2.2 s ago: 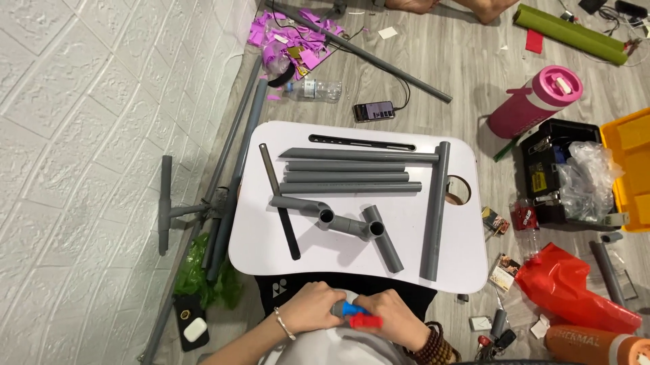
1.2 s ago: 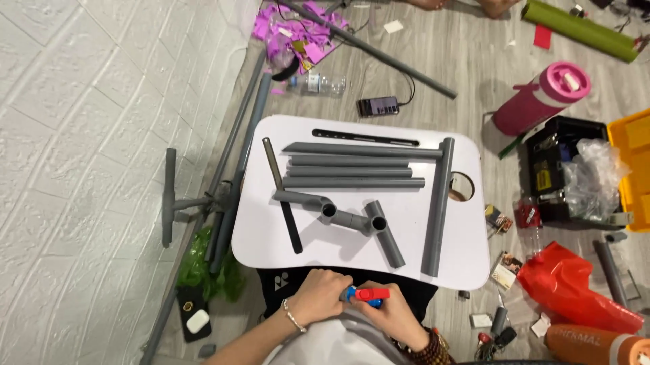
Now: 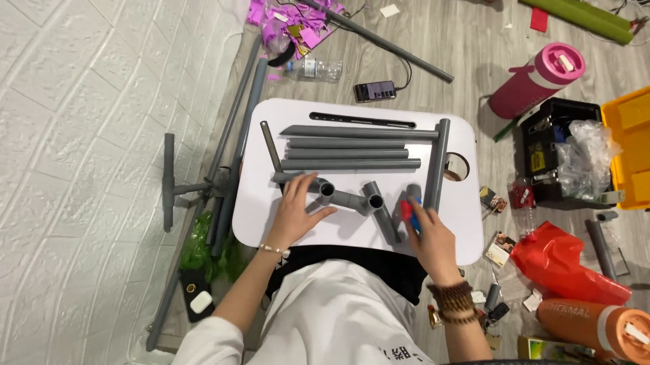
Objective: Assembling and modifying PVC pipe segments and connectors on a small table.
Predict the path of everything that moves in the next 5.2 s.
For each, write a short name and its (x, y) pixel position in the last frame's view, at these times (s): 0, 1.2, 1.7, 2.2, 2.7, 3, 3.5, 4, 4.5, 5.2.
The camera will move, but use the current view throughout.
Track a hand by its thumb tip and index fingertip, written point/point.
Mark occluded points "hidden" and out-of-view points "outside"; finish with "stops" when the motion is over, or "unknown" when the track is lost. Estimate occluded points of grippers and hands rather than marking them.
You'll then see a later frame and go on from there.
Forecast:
blue tap with red handle and grey adapter: (412, 213) (398, 191) stops
grey PVC tee connector: (328, 194) (328, 295) (328, 278) (273, 196) (300, 177) (301, 178) (310, 183) (332, 192) (355, 231) (365, 240)
grey PVC tee connector with pipe stub: (369, 204) (386, 303) (393, 283) (484, 188) (442, 177) (436, 181) (422, 190) (415, 204) (421, 202) (421, 210)
left hand: (335, 209)/(316, 177) (318, 324)/(331, 312) (350, 278)/(348, 267) (286, 185)/(287, 186) (303, 154)/(310, 163) (315, 167)/(313, 166) (329, 179)/(323, 171) (342, 180)/(348, 185) (372, 241)/(380, 205) (374, 256)/(382, 211)
right hand: (407, 221)/(410, 200) (387, 325)/(381, 315) (371, 286)/(371, 268) (469, 190)/(477, 183) (445, 160)/(443, 174) (435, 166)/(435, 177) (418, 179)/(415, 178) (403, 206)/(400, 191) (434, 187)/(411, 187) (424, 200)/(409, 196)

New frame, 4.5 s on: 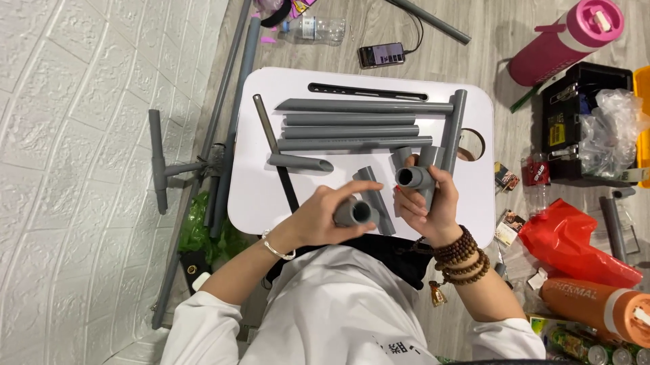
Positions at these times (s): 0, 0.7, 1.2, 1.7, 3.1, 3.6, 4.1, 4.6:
grey PVC tee connector: (353, 213) (364, 221) (364, 221) (332, 173) (332, 212) (332, 221) (314, 192) (323, 151)
grey PVC tee connector with pipe stub: (421, 178) (421, 187) (400, 190) (423, 177) (394, 217) (387, 221) (417, 211) (430, 200)
left hand: (372, 223)/(380, 185) (374, 238)/(381, 190) (376, 244)/(343, 227) (349, 172)/(353, 161) (352, 237)/(353, 211) (350, 246)/(349, 217) (328, 195)/(327, 185) (315, 154)/(323, 135)
right hand: (436, 163)/(411, 163) (426, 177)/(410, 172) (394, 187)/(386, 185) (421, 170)/(411, 167) (371, 225)/(373, 211) (371, 220)/(371, 214) (400, 213)/(397, 191) (418, 195)/(411, 185)

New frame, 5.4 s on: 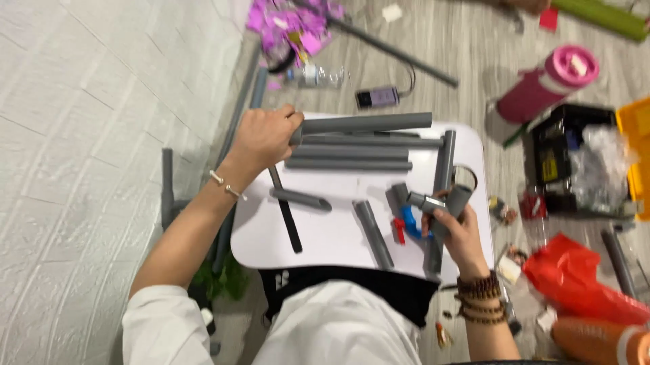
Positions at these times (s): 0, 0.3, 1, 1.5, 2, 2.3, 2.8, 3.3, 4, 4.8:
grey PVC tee connector: (292, 134) (255, 95) (280, 123) (290, 138) (306, 170) (313, 175) (352, 198) (351, 258) (352, 292) (350, 314)
grey PVC tee connector with pipe stub: (446, 209) (436, 199) (454, 165) (453, 150) (457, 191) (448, 201) (413, 234) (424, 285) (430, 316) (428, 324)
long grey PVC pipe: (353, 125) (314, 41) (347, 106) (359, 132) (335, 168) (339, 172) (363, 164) stops
left hand: (288, 141)/(294, 117) (264, 104)/(261, 83) (279, 124)/(286, 107) (286, 139)/(299, 121) (301, 172)/(308, 160) (313, 180)/(314, 162) (370, 181)/(356, 195) (371, 284)/(378, 248) (377, 319)/(395, 286) outside/(404, 314)
right hand: (436, 208)/(435, 197) (427, 201)/(424, 190) (435, 174)/(436, 158) (437, 159)/(438, 149) (441, 196)/(444, 180) (429, 207)/(431, 190) (381, 242)/(393, 222) (390, 285)/(400, 258) (399, 311)/(400, 288) outside/(379, 287)

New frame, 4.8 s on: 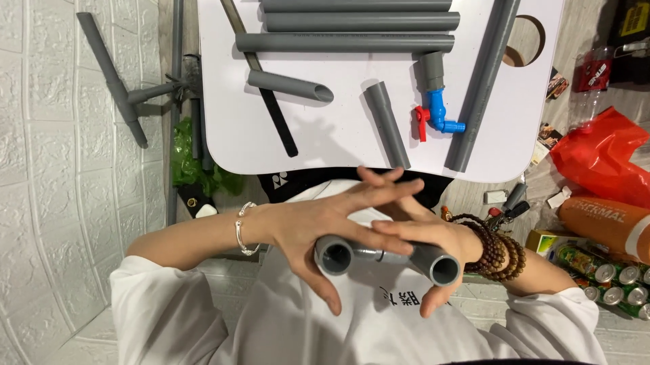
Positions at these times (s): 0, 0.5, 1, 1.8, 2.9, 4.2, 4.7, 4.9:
grey PVC tee connector: (338, 252) (334, 286) (336, 272) (337, 249) (343, 244) (355, 226) (336, 172) (323, 154)
grey PVC tee connector with pipe stub: (432, 263) (430, 297) (433, 282) (423, 251) (442, 243) (451, 237) (404, 179) (385, 159)
left hand: (332, 317)/(402, 254) (328, 338)/(410, 281) (352, 294)/(410, 270) (358, 270)/(398, 237) (368, 246)/(367, 229) (391, 238)/(409, 204) (373, 185)/(358, 165) (355, 159)/(338, 149)
right hand: (416, 314)/(372, 227) (407, 324)/(351, 254) (404, 321)/(376, 294) (450, 300)/(408, 246) (408, 239)/(416, 226) (399, 246)/(414, 203) (376, 179)/(390, 161) (358, 156)/(371, 149)

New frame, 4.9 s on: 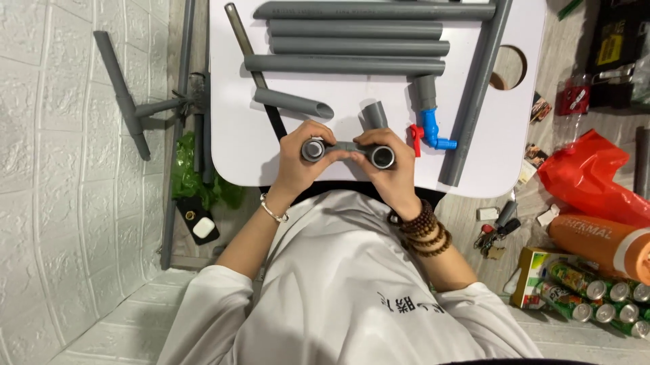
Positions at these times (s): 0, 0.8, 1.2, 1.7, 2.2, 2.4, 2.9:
grey PVC tee connector: (318, 150) (328, 140) (332, 136) (324, 119) (315, 94) (313, 79) (340, 15)
grey PVC tee connector with pipe stub: (377, 155) (372, 148) (374, 144) (378, 125) (378, 102) (374, 94) (399, 28)
left hand: (348, 156)/(332, 145) (319, 119)/(334, 148) (321, 122)/(335, 145) (335, 138)/(325, 104) (340, 90)/(323, 85) (329, 73)/(316, 64) (363, 16)/outside
right hand: (351, 152)/(363, 145) (370, 129)/(374, 156) (374, 129)/(377, 153) (380, 140)/(384, 106) (360, 98)/(363, 105) (356, 93)/(360, 90) (377, 28)/(375, 30)

